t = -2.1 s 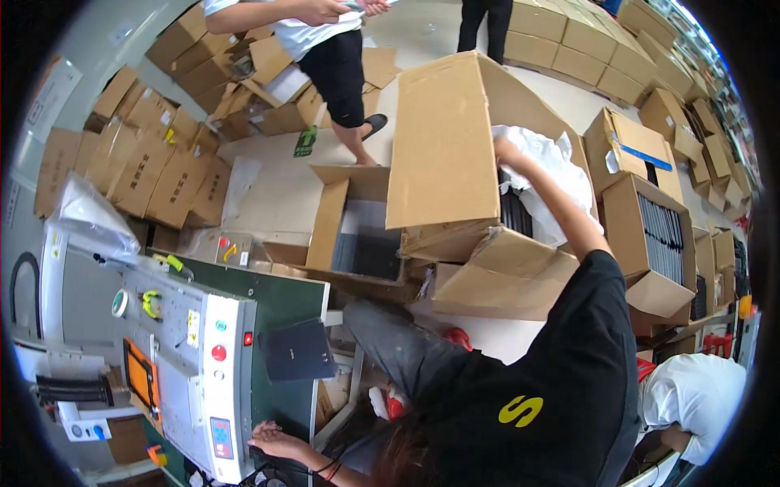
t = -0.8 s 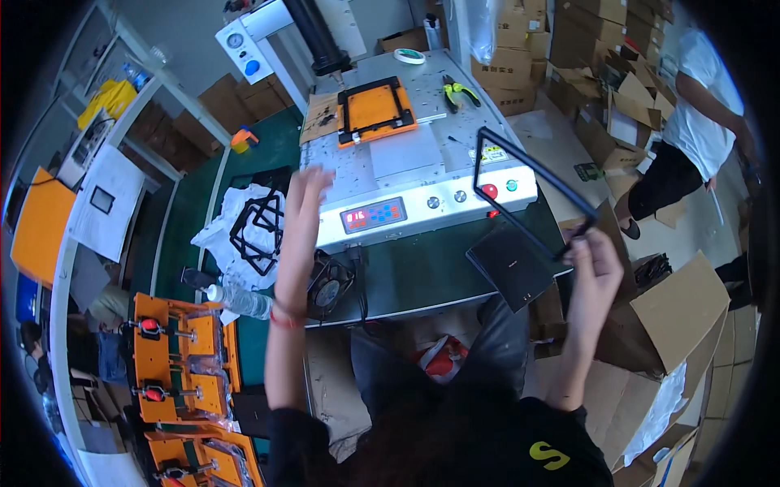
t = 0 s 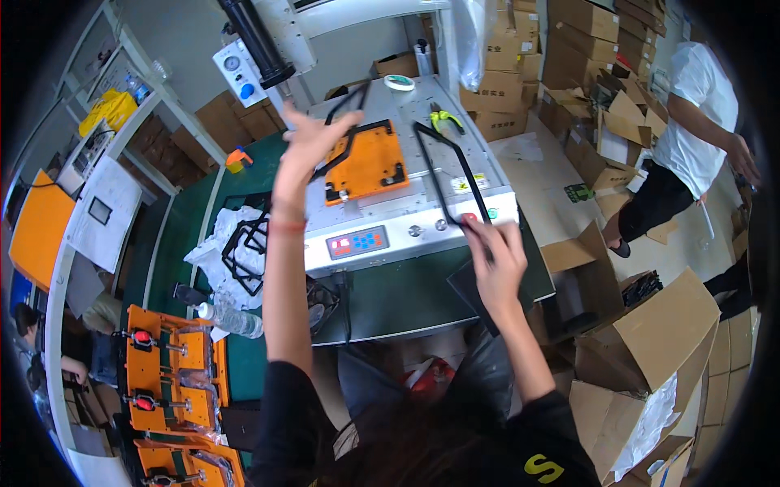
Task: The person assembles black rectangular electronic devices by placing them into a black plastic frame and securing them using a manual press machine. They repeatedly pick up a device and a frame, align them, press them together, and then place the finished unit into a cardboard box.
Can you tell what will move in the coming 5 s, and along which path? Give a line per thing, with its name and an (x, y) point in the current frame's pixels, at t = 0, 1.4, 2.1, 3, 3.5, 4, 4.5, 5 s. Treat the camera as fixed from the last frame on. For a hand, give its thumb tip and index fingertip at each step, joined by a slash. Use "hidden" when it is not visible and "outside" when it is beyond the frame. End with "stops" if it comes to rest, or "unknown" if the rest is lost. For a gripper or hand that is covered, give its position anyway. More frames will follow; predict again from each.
black rectangular plastic frame: (451, 178) (366, 134) stops
black rectangular plastic frame: (340, 130) (392, 336) (409, 371) (401, 312) (401, 312) (399, 314) (395, 321) (390, 325)
black back panel with logo: (480, 290) (480, 290) (480, 290) (445, 308) (407, 305) (404, 309) (399, 318) (394, 324)
left hand: (348, 120)/(288, 108) (393, 380)/(345, 298) (353, 374)/(455, 363) (377, 337)/(420, 285) (370, 339)/(418, 281) (366, 339)/(418, 284) (357, 341)/(410, 287) (356, 343)/(419, 293)
right hand: (472, 232)/(474, 219) (484, 266)/(498, 223) (452, 347)/(429, 302) (468, 358)/(472, 313) (427, 365)/(432, 321) (421, 366)/(427, 325) (430, 346)/(446, 303) (416, 337)/(427, 307)

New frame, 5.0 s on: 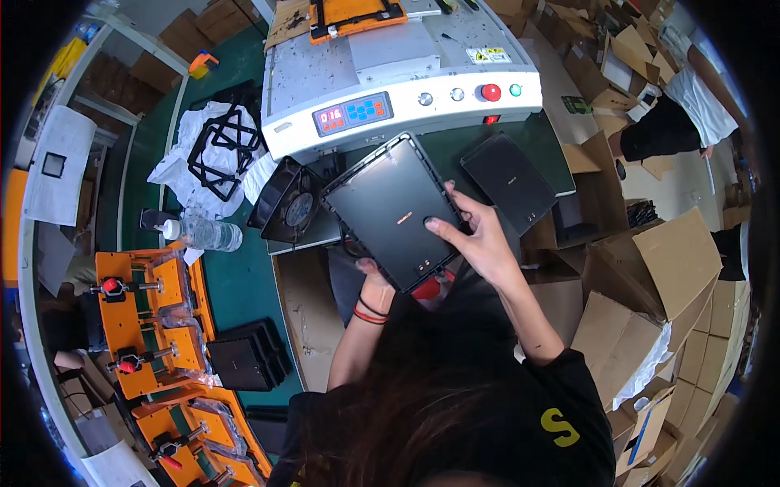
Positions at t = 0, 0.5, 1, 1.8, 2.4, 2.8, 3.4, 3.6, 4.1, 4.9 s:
black rectangular plastic frame: (396, 213) (388, 235) (234, 320) (195, 312) (202, 315) (212, 320) (183, 310) (176, 305) (175, 310) (185, 288)
black back panel with logo: (396, 214) (390, 231) (257, 303) (215, 301) (229, 302) (237, 309) (198, 299) (188, 296) (194, 293) (193, 279)
black framed device with textured face: hidden hidden hidden (171, 290) (182, 284) (189, 271) (151, 319) (146, 338) (163, 427) (175, 445)
red-handled toggle clamp with orange press plate: (134, 287) (134, 287) (134, 287) (122, 274) (112, 294) stops
left hand: (358, 238)/(425, 175) (313, 261)/(393, 190) (237, 370)/(249, 259) (71, 264)/(69, 276) (197, 306)/(184, 294) (198, 280)/(194, 280) (147, 346)/(145, 347) (147, 373)/(145, 371) (171, 469)/(165, 463) (190, 483)/(185, 479)
right hand: (429, 228)/(435, 192) (409, 214)/(407, 208) (331, 316)/(307, 294) (248, 305)/(236, 304) (268, 311)/(253, 311) (282, 316)/(268, 314) (229, 301)/(221, 302) (210, 296)/(206, 297) (220, 298)/(215, 297) (205, 276)/(203, 279)

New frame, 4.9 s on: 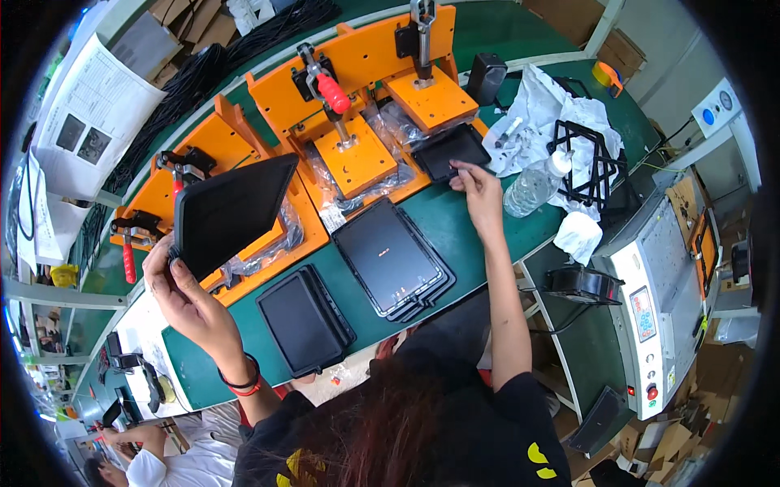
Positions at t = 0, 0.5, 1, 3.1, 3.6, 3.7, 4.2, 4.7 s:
black rectangular plastic frame: (450, 151) (441, 150) (448, 146) (445, 182) (445, 182) (445, 182) (445, 182) hidden
black framed device with textured face: (232, 213) (256, 211) (263, 211) (391, 227) (316, 281) (317, 283) (362, 238) (368, 237)
left hand: (174, 261)/(171, 243) (191, 253)/(191, 234) (199, 251)/(198, 231) (397, 333)/(366, 303) (293, 374)/(334, 239) (275, 379)/(343, 248) (247, 269)/(277, 219) (277, 266)/(289, 235)
right hand: (462, 169)/(453, 164) (458, 163)/(449, 157) (449, 146)/(444, 139) (437, 278)/(421, 253) (364, 400)/(421, 318) (361, 405)/(446, 308) (365, 335)/(446, 267) (367, 300)/(417, 236)

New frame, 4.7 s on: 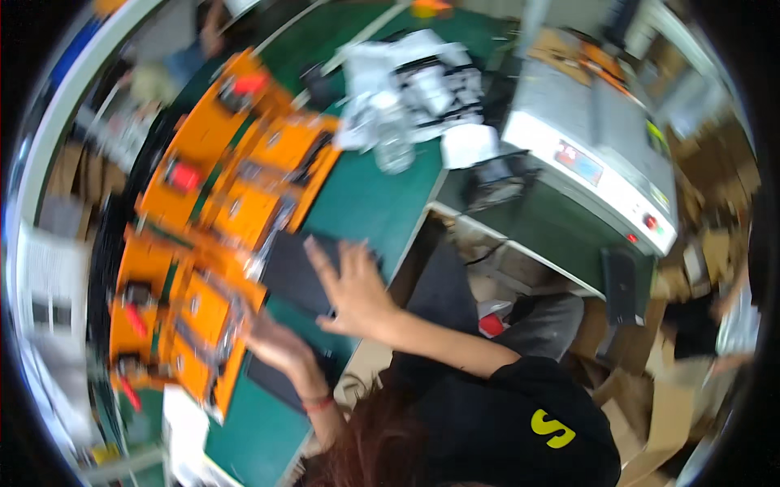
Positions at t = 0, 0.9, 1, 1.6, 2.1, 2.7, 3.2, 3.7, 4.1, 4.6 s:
black framed device with textured face: (311, 270) (336, 272) stops
black rectangular plastic frame: hidden hidden hidden hidden (608, 460) (621, 464) (598, 461) (623, 478) (679, 465) (580, 291)
left hand: (236, 331)/(235, 303) (489, 278)/(481, 289) (480, 272)/(474, 284) (475, 277)/(470, 283) (479, 279)/(477, 283) (482, 283)/(479, 286) (483, 286)/(478, 286) (484, 287)/(480, 287) (528, 309)/(528, 314) (516, 263)/(533, 253)
right hand: (323, 318)/(319, 240) (620, 454)/(621, 451) (605, 431)/(615, 428) (598, 421)/(600, 423) (622, 452)/(617, 453) (621, 471)/(621, 469) (607, 457)/(598, 453) (627, 486)/outside outside (579, 340)/(583, 321)

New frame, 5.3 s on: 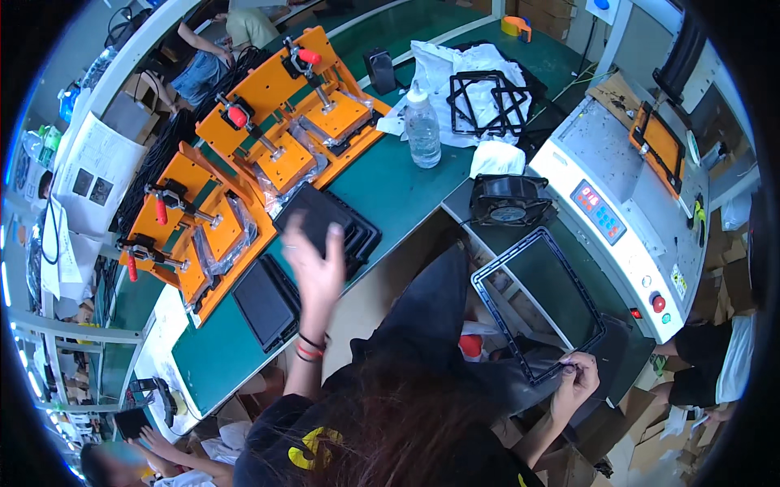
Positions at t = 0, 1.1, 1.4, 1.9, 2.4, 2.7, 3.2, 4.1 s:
black rectangular plastic frame: (659, 147) (659, 147) (659, 147) (644, 166) (513, 72) (467, 153) (542, 208) (536, 340)
black rectangular plastic frame: (537, 304) (543, 299) (569, 314) (640, 355) (667, 175) (658, 169) (664, 161) (664, 161)
left hand: (336, 228)/(302, 217) (322, 182)/(266, 189) (387, 141)/(327, 113) (665, 190)/(632, 116) (555, 60)/(507, 16) (472, 179)/(433, 102) (538, 246)/(526, 147) (506, 281)/(545, 366)
right hand: (566, 365)/(564, 358) (572, 335)/(569, 329) (588, 370)/(581, 365) (620, 410)/(620, 401) (661, 198)/(660, 192) (642, 181)/(642, 180) (644, 332)/(670, 327) (579, 346)/(568, 272)

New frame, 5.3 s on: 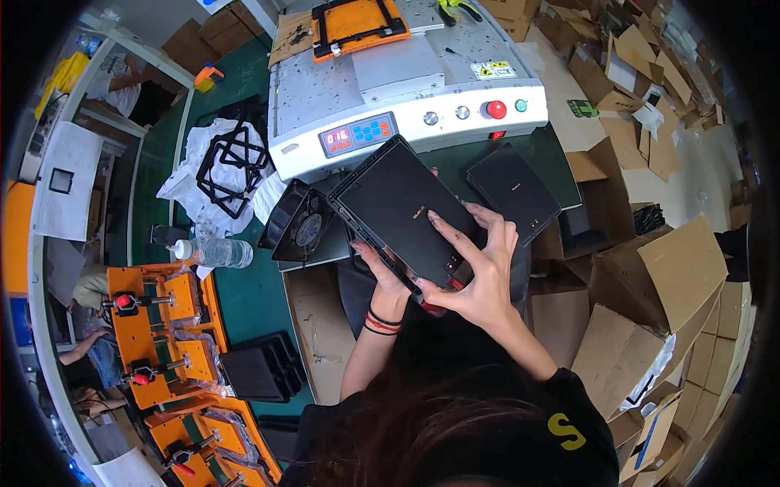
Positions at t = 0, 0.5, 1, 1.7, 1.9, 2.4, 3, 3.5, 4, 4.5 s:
black rectangular plastic frame: (402, 217) (400, 216) (398, 218) (325, 283) (285, 348) (252, 449) (267, 477) (268, 474) (267, 477) outside
black back panel with logo: (407, 209) (403, 211) (400, 213) (319, 292) (279, 364) (249, 460) (263, 482) (266, 477) (266, 479) outside
left hand: (341, 242)/(400, 173) (339, 243)/(406, 171) (342, 241)/(400, 175) (285, 312)/(334, 217) (251, 398)/(259, 295) outside outside outside outside outside/(230, 483)
right hand: (425, 281)/(437, 218) (418, 280)/(430, 218) (415, 270)/(423, 218) (435, 271)/(421, 229) (375, 335)/(352, 307) (282, 431)/(269, 429) (289, 477)/(283, 476) (275, 475)/(275, 472) (270, 478)/(277, 477) outside

